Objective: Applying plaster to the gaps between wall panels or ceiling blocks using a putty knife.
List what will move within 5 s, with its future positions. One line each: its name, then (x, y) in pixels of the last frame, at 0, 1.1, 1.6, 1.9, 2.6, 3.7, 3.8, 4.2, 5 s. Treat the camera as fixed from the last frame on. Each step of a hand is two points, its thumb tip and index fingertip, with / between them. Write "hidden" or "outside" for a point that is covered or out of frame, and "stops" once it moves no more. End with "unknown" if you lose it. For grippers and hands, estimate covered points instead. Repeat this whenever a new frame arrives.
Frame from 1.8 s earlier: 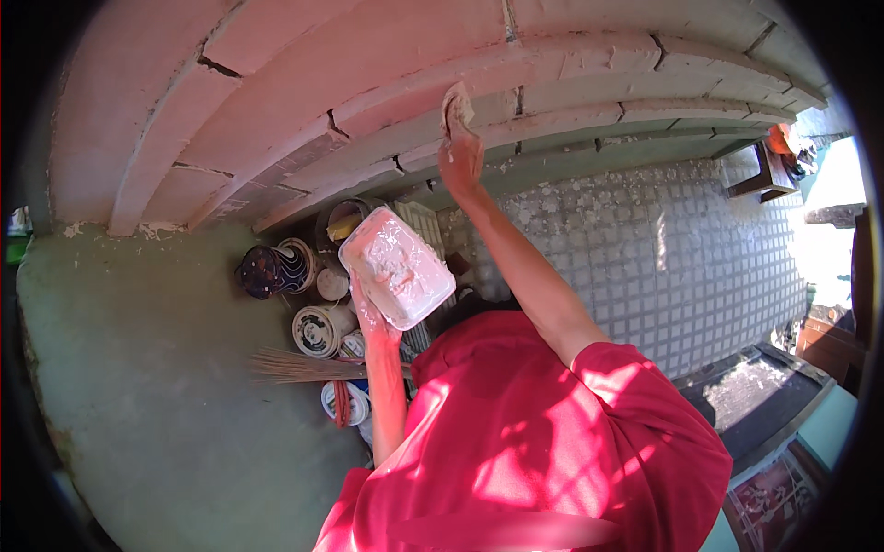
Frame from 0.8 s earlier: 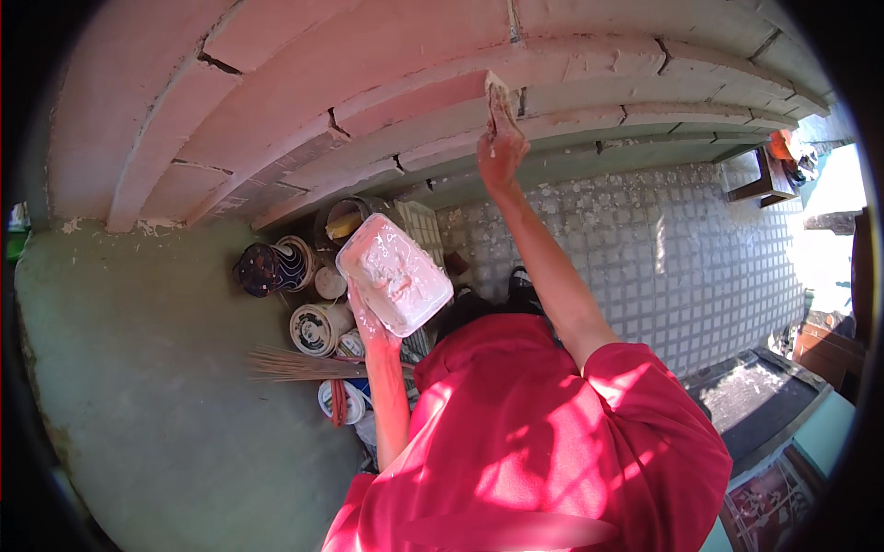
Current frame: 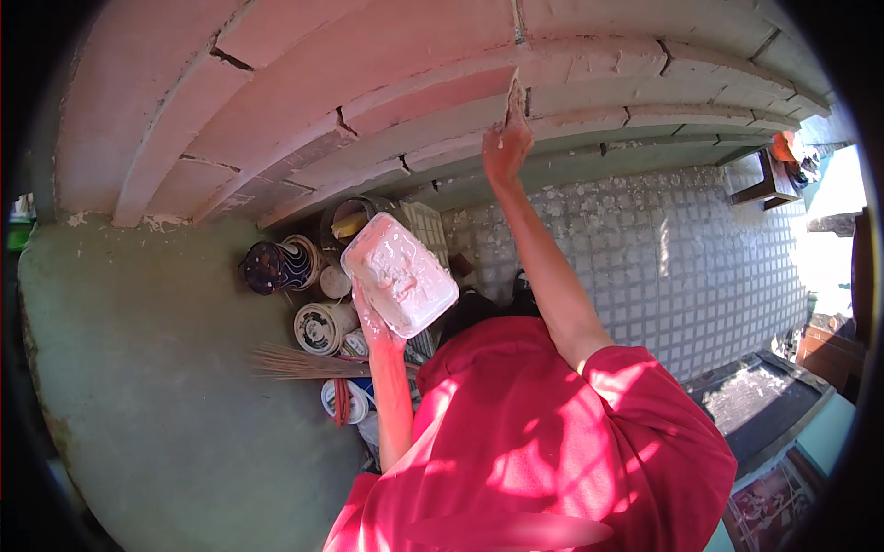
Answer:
white rectangular plaster tub: (399, 275) (388, 284) (391, 287) (389, 289) (381, 279) (372, 270) (371, 270) (366, 273) (385, 267)
plaster-covered putty knife: (515, 103) (480, 106) (468, 107) (481, 107) (448, 176) (453, 117) (422, 126) (479, 112) (464, 199)
left hand: (353, 280)/(372, 259) (338, 291)/(358, 270) (342, 293)/(363, 271) (341, 297)/(363, 273) (336, 286)/(360, 266) (327, 270)/(352, 252) unknown
right hand: (503, 124)/(511, 88) (477, 125)/(481, 92) (467, 127)/(468, 92) (462, 130)/(466, 95) (449, 191)/(441, 174) (449, 139)/(453, 101) (423, 150)/(420, 114) (470, 140)/(476, 103) (473, 218)/(468, 187)

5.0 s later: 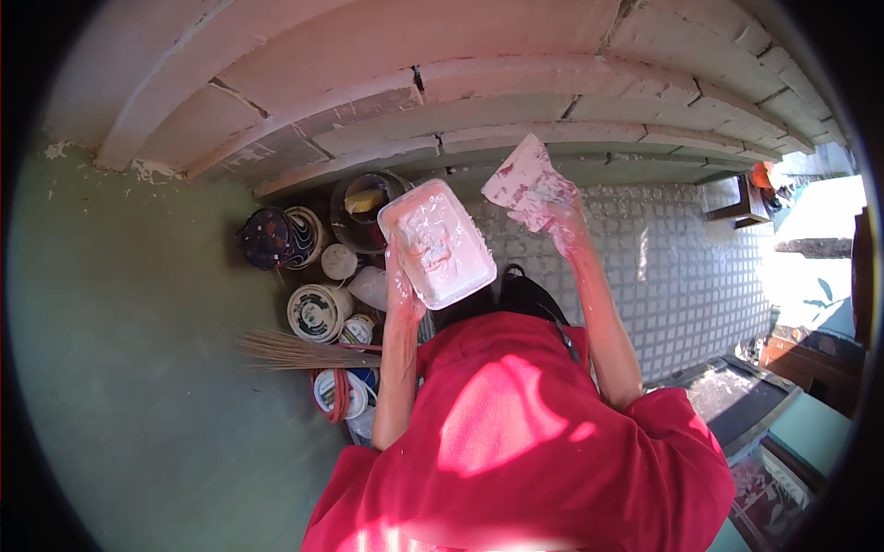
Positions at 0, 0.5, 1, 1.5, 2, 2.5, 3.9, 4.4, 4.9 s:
white rectangular plaster tub: (437, 243) (554, 220) (625, 210) (639, 213) (642, 210) (645, 209) (633, 204) stops
plaster-covered putty knife: (529, 184) (630, 211) (652, 194) (675, 205) (683, 192) (673, 203) (671, 206) (678, 199) (688, 201)
left hand: (390, 238)/(413, 225) (514, 194)/(535, 194) (607, 197)/(610, 199) (617, 191)/(622, 193) (618, 187)/(621, 184) (623, 184)/(625, 181) (616, 178)/(621, 178) unknown
right hand: (538, 202)/(533, 173) (646, 235)/(645, 197) (649, 209)/(652, 198) (683, 217)/(676, 200) (687, 201)/(680, 181) (683, 205)/(675, 187) (686, 216)/(675, 197) (679, 211)/(676, 197) (689, 207)/(685, 187)

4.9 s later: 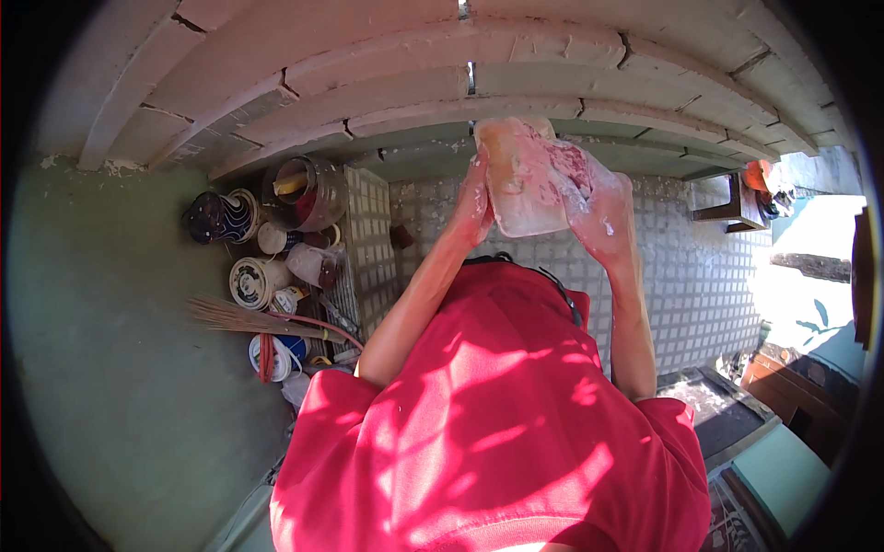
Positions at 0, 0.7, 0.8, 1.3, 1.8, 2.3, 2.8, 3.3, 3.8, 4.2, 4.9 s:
white rectangular plaster tub: (521, 177) (529, 167) (532, 171) (533, 167) (520, 152) (492, 126) (439, 169) (432, 182) (416, 196) (397, 206) (383, 211)
plaster-covered putty knife: (558, 168) (574, 147) (565, 147) (543, 152) (573, 134) (549, 71) (474, 62) (530, 69) (511, 63) (481, 72) (490, 64)
left hand: (480, 143)/(509, 144) (487, 138)/(512, 139) (490, 138)/(517, 140) (504, 140)/(525, 142) (482, 128)/(509, 131) (455, 112)/(473, 103) (409, 156)/(426, 148) (396, 174)/(416, 163) (378, 188)/(401, 176) (358, 202)/(380, 186) (343, 210)/(365, 192)
right hand: (558, 177)/(554, 151) (582, 165)/(582, 138) (577, 160)/(574, 137) (542, 169)/(540, 140) (583, 160)/(578, 133) (548, 85)/(553, 65) (464, 85)/(470, 60) (514, 88)/(526, 68) (494, 84)/(503, 59) (474, 101)/(483, 72) (472, 83)/(486, 60)

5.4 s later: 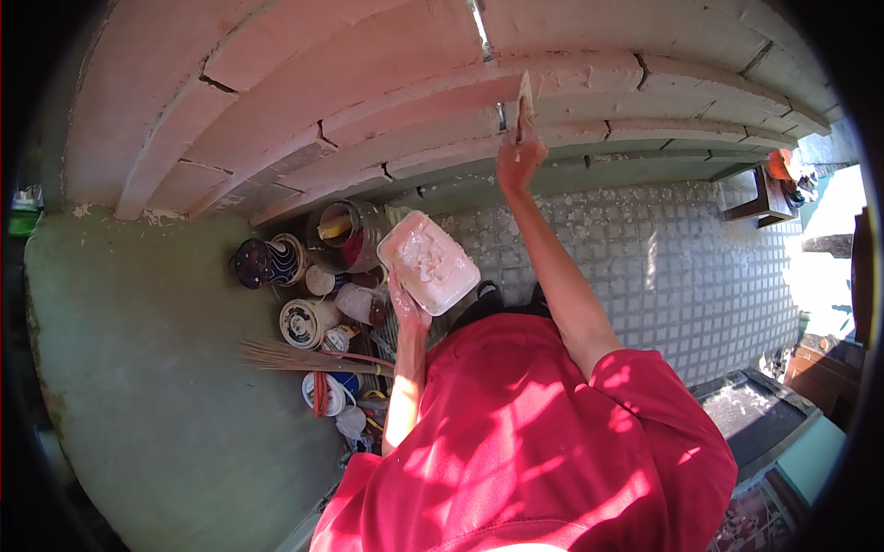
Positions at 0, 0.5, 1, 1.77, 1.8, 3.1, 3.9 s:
white rectangular plaster tub: (428, 262) (427, 261) (437, 258) (453, 254) (454, 255) (478, 235) hidden
plaster-covered putty knife: (525, 106) (573, 111) (571, 105) (612, 103) (621, 105) (596, 99) (565, 105)
right hand: (514, 127)/(519, 104) (562, 129)/(573, 109) (560, 128)/(568, 101) (617, 120)/(614, 106) (621, 122)/(618, 108) (591, 120)/(594, 101) (554, 129)/(556, 104)

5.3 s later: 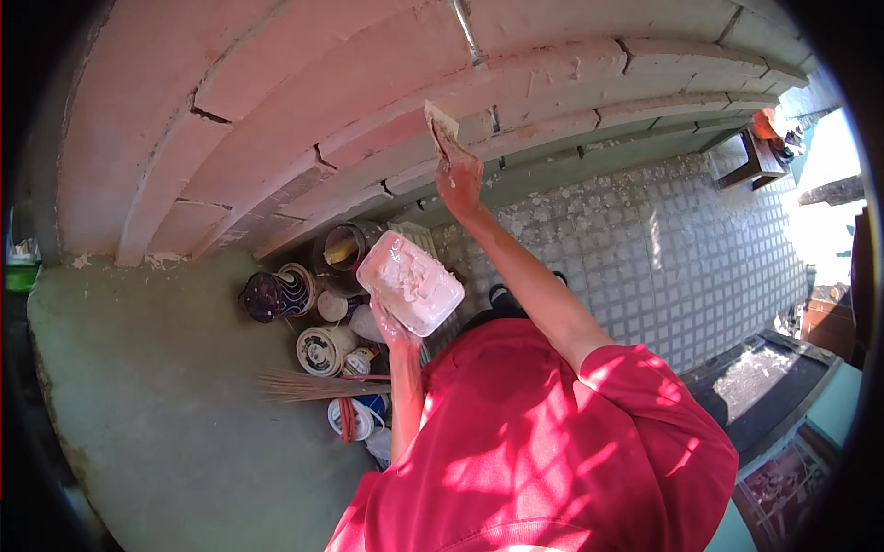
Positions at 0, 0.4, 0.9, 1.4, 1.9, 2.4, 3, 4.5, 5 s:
white rectangular plaster tub: (410, 283) (429, 264) (480, 236) (496, 231) (499, 227) (502, 222) (494, 234) (485, 232) (492, 230)
plaster-covered putty knife: (442, 134) (608, 94) (595, 103) (583, 99) (609, 87) (609, 82) (553, 96) (560, 92) (566, 101)
left hand: (372, 289)/(386, 267) (388, 266)/(406, 245) (440, 239)/(455, 218) (456, 237)/(468, 214) unknown
right hand: (452, 153)/(444, 122) (603, 115)/(609, 92) (593, 117)/(595, 86) (580, 124)/(577, 93) (601, 112)/(599, 88) (603, 109)/(608, 81) (543, 116)/(542, 105) (563, 116)/(563, 85) (566, 122)/(565, 93)

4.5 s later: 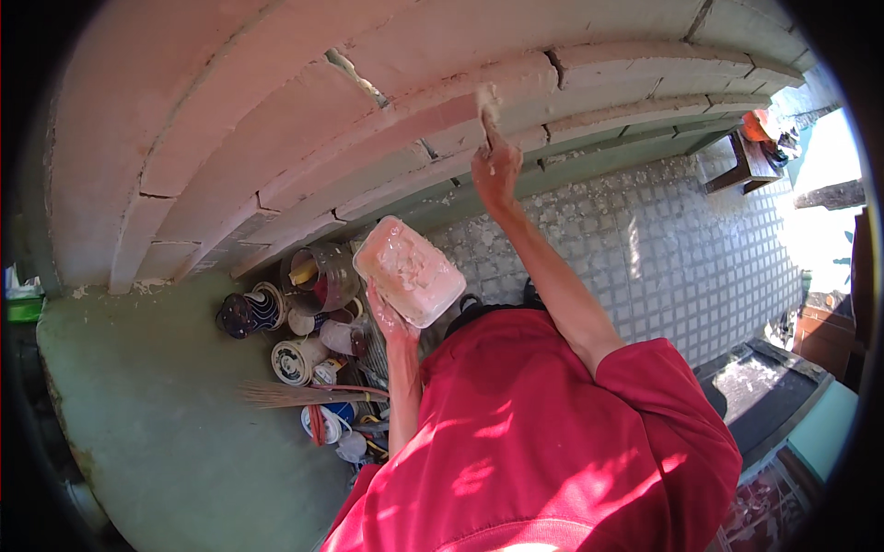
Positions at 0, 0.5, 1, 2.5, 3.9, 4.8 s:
white rectangular plaster tub: (409, 272) (413, 271) (445, 246) (550, 228) (649, 174) (650, 193)
plaster-covered putty knife: (489, 119) (495, 128) (531, 144) (561, 225) (658, 158) (668, 182)
left hand: (370, 277)/(386, 253) (373, 276)/(391, 250) (399, 250)/(421, 227) (520, 202)/(536, 200) (617, 174)/(623, 169) (613, 175)/(623, 171)
right hand: (493, 144)/(492, 110) (496, 151)/(493, 120) (528, 159)/(523, 133) (562, 226)/(551, 204) (655, 201)/(658, 189) (678, 188)/(672, 173)

